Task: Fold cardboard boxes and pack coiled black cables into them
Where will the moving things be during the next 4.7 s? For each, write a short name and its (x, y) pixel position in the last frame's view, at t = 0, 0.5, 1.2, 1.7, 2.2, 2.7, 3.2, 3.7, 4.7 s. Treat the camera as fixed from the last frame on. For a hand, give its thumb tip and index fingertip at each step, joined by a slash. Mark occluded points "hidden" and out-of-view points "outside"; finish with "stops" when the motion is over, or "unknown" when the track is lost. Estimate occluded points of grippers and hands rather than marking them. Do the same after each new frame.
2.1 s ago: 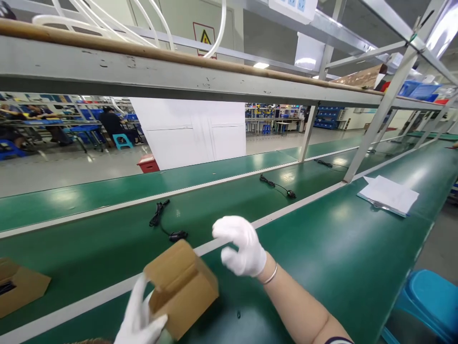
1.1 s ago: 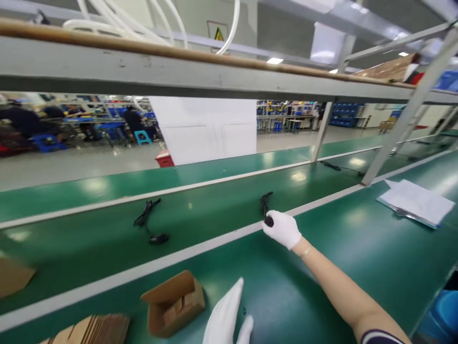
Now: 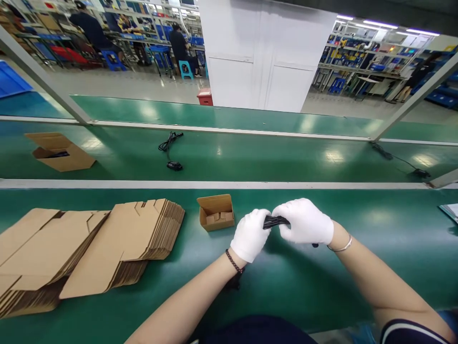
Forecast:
brown cardboard box: (216, 213) (216, 213) (216, 213) (216, 213) (216, 213) (216, 213) (216, 213) (216, 213) (245, 212)
coiled black cable: (273, 223) (270, 225) (274, 246) (268, 248) (258, 238) (256, 240) (252, 242) (259, 227) (249, 219)
left hand: (266, 223)/(269, 216) (283, 227)/(285, 218) (242, 240)/(256, 257) (240, 262)/(246, 229) (250, 250)/(244, 221) (258, 247)/(239, 227) (263, 270)/(246, 226) (184, 218)/(183, 188) (255, 226)/(253, 216)
right hand: (281, 224)/(278, 222) (255, 231)/(260, 199) (270, 218)/(275, 222) (272, 227)/(277, 230) (257, 228)/(264, 227) (251, 241)/(258, 229) (240, 251)/(248, 233) (259, 204)/(257, 207) (240, 217)/(248, 215)

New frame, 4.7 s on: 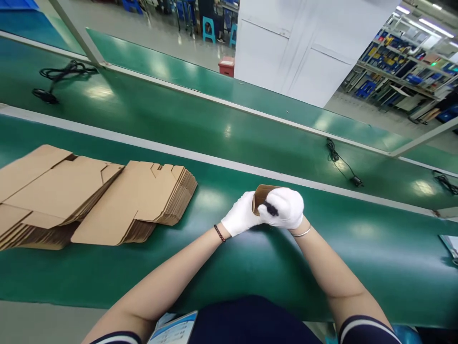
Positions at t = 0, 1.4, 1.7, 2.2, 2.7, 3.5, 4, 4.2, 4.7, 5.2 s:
brown cardboard box: (262, 199) (265, 201) (264, 200) (264, 200) (265, 198) (173, 100) stops
coiled black cable: (271, 207) (263, 205) (262, 205) (263, 206) (258, 204) (170, 98) stops
brown cardboard box: (130, 200) (130, 200) (130, 200) (130, 200) (130, 200) (142, 190) (266, 216) (263, 211) (255, 211) (256, 204)
left hand: (269, 215)/(268, 204) (262, 217)/(259, 195) (262, 216)/(259, 192) (256, 205)/(255, 188) (255, 209)/(253, 187) (151, 139)/(134, 147) (269, 180)/(258, 179) (255, 169)/(243, 173) (244, 161)/(242, 169) (256, 177)/(251, 190)
right hand: (262, 203)/(269, 203) (279, 207)/(275, 211) (277, 205)/(278, 211) (272, 208)/(268, 212) (268, 210)/(259, 201) (214, 181)/(219, 158) (294, 167)/(279, 164) (297, 164)/(280, 165) (267, 186)/(260, 177) (274, 186)/(269, 182)

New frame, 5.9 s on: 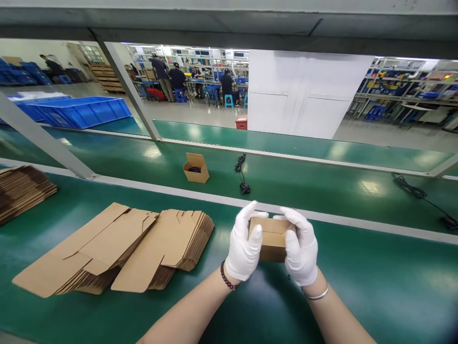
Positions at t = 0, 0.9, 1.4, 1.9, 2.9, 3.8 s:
brown cardboard box: (272, 238) (246, 233) stops
coiled black cable: (422, 196) (422, 196) (397, 194) (382, 212) (318, 272) (305, 261)
right hand: (289, 234)/(289, 216) (383, 214)/(394, 221) (407, 215)/(421, 219) (374, 224)/(378, 217) (309, 278)/(316, 272) (314, 246)/(320, 243)

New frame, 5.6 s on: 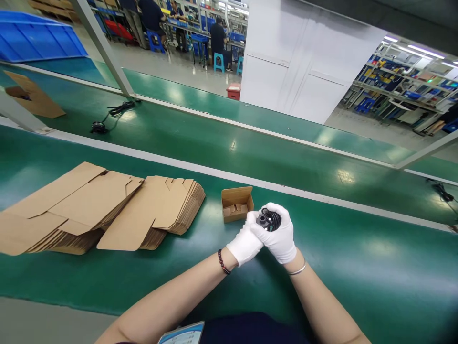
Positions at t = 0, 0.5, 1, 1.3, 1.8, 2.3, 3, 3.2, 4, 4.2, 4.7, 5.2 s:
brown cardboard box: (237, 204) (233, 204) (236, 202) (238, 202) (236, 201) (237, 204) (240, 205) (240, 204) (239, 204) (242, 200) (283, 159) (282, 158)
coiled black cable: (268, 221) (248, 193) (231, 212) (229, 210) (224, 213) (229, 213) (235, 209) (235, 208) (234, 210) (236, 208) (277, 160) (282, 159)
brown cardboard box: (148, 209) (148, 209) (148, 209) (148, 209) (148, 209) (148, 209) (148, 209) (148, 209) (148, 209) (148, 209) (148, 209) (163, 206)
right hand: (253, 225)/(267, 208) (238, 197)/(251, 182) (225, 221)/(233, 216) (224, 223)/(234, 209) (225, 236)/(230, 214) (239, 219)/(237, 214) (247, 216)/(249, 220) (248, 217)/(250, 220) (242, 221)/(244, 220) (247, 216)/(244, 211) (276, 170)/(277, 161) (243, 214)/(244, 181)

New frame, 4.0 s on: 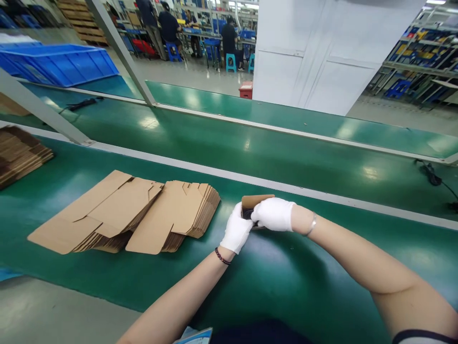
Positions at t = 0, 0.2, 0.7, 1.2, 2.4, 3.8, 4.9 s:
brown cardboard box: (255, 209) (256, 207) (307, 159) (198, 117) stops
coiled black cable: (249, 216) (250, 214) (298, 160) (183, 122) stops
brown cardboard box: (169, 214) (169, 214) (169, 214) (180, 212) (302, 233) (289, 211) (297, 211)
left hand: (255, 219)/(252, 201) (254, 214)/(251, 196) (209, 197)/(193, 182) (221, 189)/(199, 184) (280, 185)/(271, 193) (272, 196)/(280, 195) (270, 203)/(277, 184)
right hand: (258, 226)/(259, 225) (263, 221)/(260, 216) (294, 171)/(295, 161) (259, 222)/(260, 186) (332, 182)/(306, 194) (300, 208)/(290, 206) (309, 222)/(311, 198)

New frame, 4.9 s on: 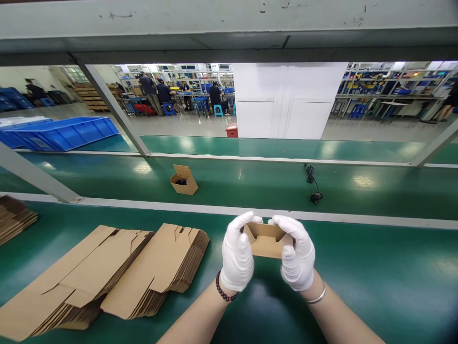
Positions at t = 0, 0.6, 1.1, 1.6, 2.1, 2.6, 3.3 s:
brown cardboard box: (267, 240) (269, 242) (275, 215) (275, 224) (265, 217) (285, 237) (284, 234)
left hand: (244, 237)/(250, 216) (270, 261)/(253, 221) (268, 238)/(260, 218) (267, 237)/(259, 204) (261, 223)/(252, 204) (272, 241)/(268, 219) (272, 237)/(267, 218)
right hand: (283, 249)/(281, 224) (287, 246)/(283, 224) (294, 250)/(289, 237) (280, 236)/(265, 233) (271, 247)/(264, 234) (262, 250)/(261, 225) (264, 251)/(262, 231)

